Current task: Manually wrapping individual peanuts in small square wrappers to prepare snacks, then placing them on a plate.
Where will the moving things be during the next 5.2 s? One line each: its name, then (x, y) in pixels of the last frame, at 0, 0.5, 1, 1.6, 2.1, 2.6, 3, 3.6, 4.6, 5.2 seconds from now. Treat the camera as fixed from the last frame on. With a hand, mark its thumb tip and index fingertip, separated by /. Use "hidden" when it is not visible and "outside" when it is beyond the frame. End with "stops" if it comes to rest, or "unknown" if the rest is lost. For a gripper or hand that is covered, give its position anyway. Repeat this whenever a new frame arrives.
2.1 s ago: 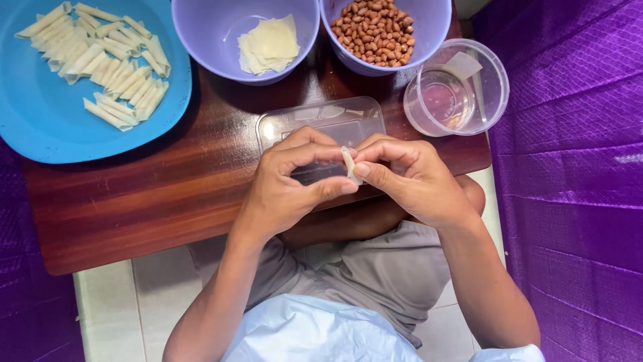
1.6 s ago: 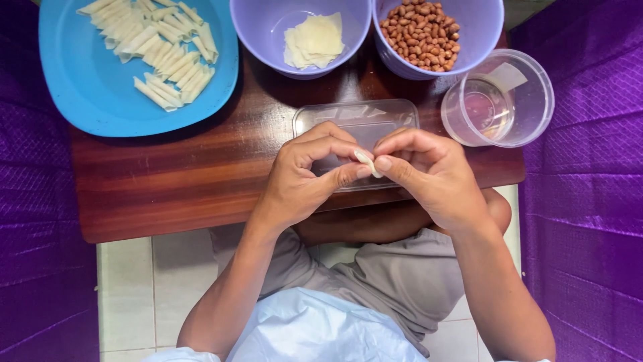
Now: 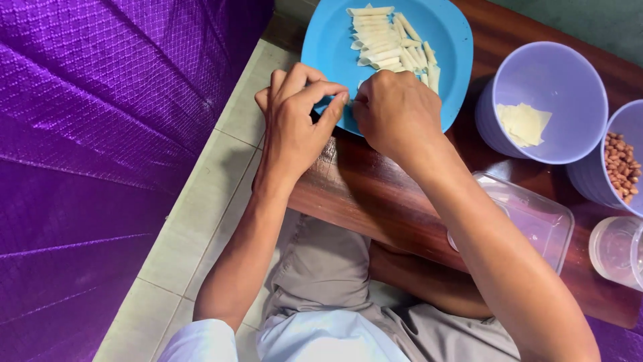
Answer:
purple bowl of wrappers: (546, 103) (546, 103) (546, 103) (546, 103) (546, 103) (523, 144) (524, 144) (529, 147) (548, 153) (560, 159)
left hand: (347, 99)/(346, 96) (350, 89)/(334, 113) (354, 87)/(333, 118) (358, 87)/(338, 116) (490, 135)/(477, 139) (546, 165)/(566, 161) (545, 156)/(541, 158) (566, 155)/(558, 156) (523, 166)/(528, 166) (512, 168)/(528, 165)
right hand: (367, 104)/(370, 113) (366, 103)/(374, 114) (386, 96)/(388, 104) (395, 104)/(394, 104) (564, 195)/(585, 172) (555, 218)/(560, 213) (562, 221)/(567, 217) (553, 229)/(566, 220) (559, 223)/(566, 218) (558, 223)/(564, 220)

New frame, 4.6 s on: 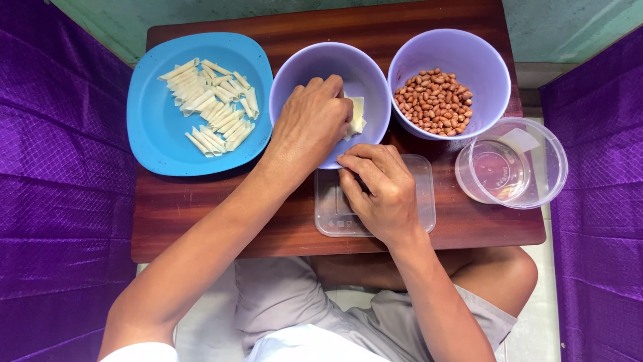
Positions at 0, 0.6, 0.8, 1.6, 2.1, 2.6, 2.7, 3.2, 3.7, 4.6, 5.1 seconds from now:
small square wrapper: hidden hidden hidden (341, 113) (343, 118) (343, 107) (347, 124) (372, 169) (373, 180) (365, 190) (365, 203)
purple bowl of wrappers: (331, 105) (331, 106) (332, 106) (331, 102) (329, 101) (331, 96) (329, 77) stops
left hand: (341, 123)/(341, 120) (336, 128)/(344, 119) (336, 123)/(334, 122) (332, 127)/(322, 124) (332, 121)/(322, 126) (327, 107)/(327, 112) (330, 121)/(332, 129) (354, 160)/(358, 168) (372, 183)/(382, 152) (366, 195)/(369, 172) (369, 206)/(362, 183)
right hand: (343, 164)/(337, 158) (342, 165)/(335, 160) (343, 165)/(335, 161) (342, 162)/(335, 156) (342, 163)/(335, 157) (346, 159)/(346, 139) (358, 155)/(358, 134) (382, 168)/(400, 140) (387, 186)/(405, 160) (375, 198)/(379, 190) (385, 197)/(383, 194)

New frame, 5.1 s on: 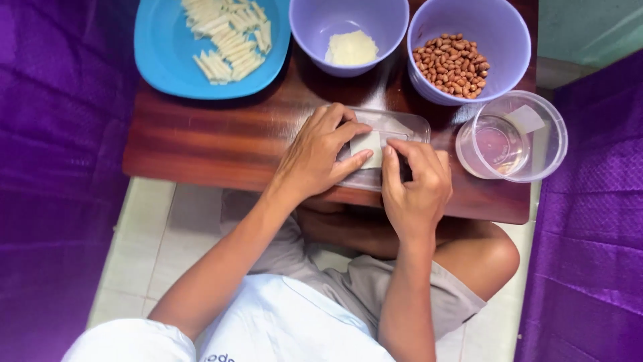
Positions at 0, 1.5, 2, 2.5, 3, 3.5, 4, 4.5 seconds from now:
small square wrapper: (367, 150) (370, 161) (368, 157) (366, 143) (365, 137) (370, 135) stops
left hand: (370, 155)/(367, 132) (373, 159)/(369, 140) (373, 155)/(370, 135) (364, 143)/(369, 125) (362, 138)/(368, 123) (353, 125)/(367, 114) (356, 124)/(368, 118) (361, 143)/(367, 131)
right hand: (387, 146)/(386, 143) (402, 154)/(405, 147) (399, 153)/(401, 146) (394, 139)/(392, 133) (376, 141)/(381, 135) (394, 135)/(388, 127) (395, 139)/(389, 130) (384, 141)/(391, 132)

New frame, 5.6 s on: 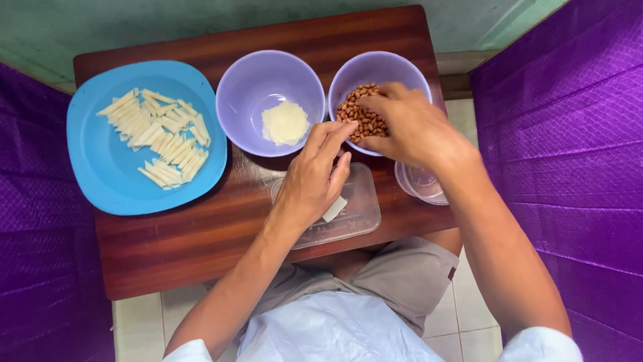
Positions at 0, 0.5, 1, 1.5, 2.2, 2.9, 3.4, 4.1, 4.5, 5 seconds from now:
single peanut: hidden hidden hidden hidden (384, 124) (323, 224) (322, 222) hidden hidden hidden
left hand: (347, 153)/(357, 124) (343, 118)/(350, 85) (347, 106)/(353, 86) (346, 101)/(357, 85) (328, 135)/(345, 118) (322, 234)/(325, 220) (322, 235)/(324, 216) (328, 232)/(329, 212) (325, 227)/(328, 210) (322, 230)/(328, 215)
right hand: (370, 144)/(363, 105) (384, 105)/(366, 91) (409, 111)/(397, 97) (378, 128)/(389, 130) (387, 131)/(397, 127) (330, 230)/(327, 223) (331, 231)/(327, 222) (334, 226)/(329, 226) (332, 225)/(330, 224) (331, 233)/(328, 227)

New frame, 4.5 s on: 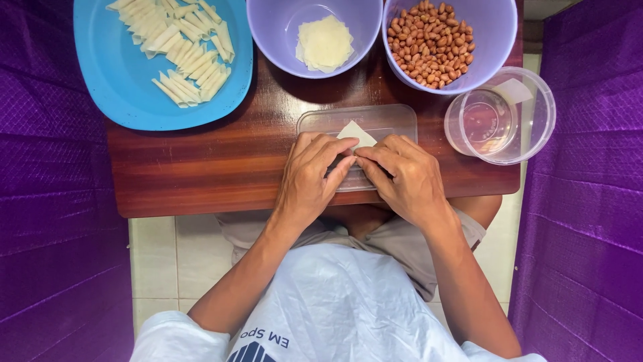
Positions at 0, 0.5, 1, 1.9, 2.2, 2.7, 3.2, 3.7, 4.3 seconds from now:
left hand: (353, 159)/(360, 140) (350, 162)/(359, 145) (348, 164)/(355, 147) (348, 164)/(354, 144) (351, 164)/(354, 155) (352, 162)/(352, 159) (349, 159)/(350, 153) (353, 156)/(354, 148) (353, 158)/(355, 147)

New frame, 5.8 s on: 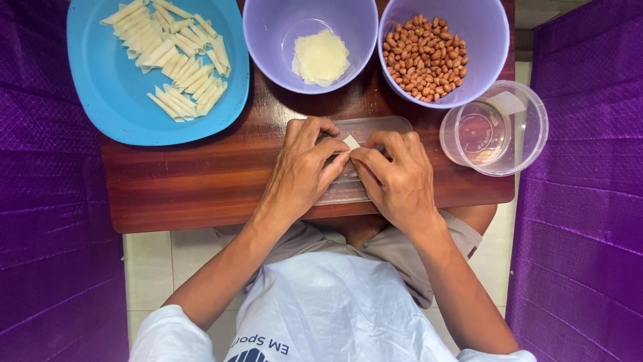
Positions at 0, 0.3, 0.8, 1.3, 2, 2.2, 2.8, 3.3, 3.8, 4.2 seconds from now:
small square wrapper: (351, 145) (350, 146) (351, 145) (345, 144) (364, 177) (366, 180) (370, 193) (358, 172) (354, 174) (334, 180)
left hand: (347, 156)/(345, 153) (347, 155)/(348, 147) (347, 152)/(346, 147) (336, 148)/(337, 139) (363, 193)/(358, 182) (360, 192)/(358, 185) (364, 204)/(368, 190) (363, 181)/(358, 174) (350, 183)/(355, 177) (327, 194)/(332, 189)
right hand: (357, 154)/(356, 156) (357, 151)/(355, 151) (355, 149)/(356, 149) (355, 147)/(356, 147) (369, 182)/(359, 181) (373, 182)/(363, 182) (371, 189)/(370, 194) (366, 188)/(367, 181) (356, 187)/(359, 176) (336, 185)/(337, 180)

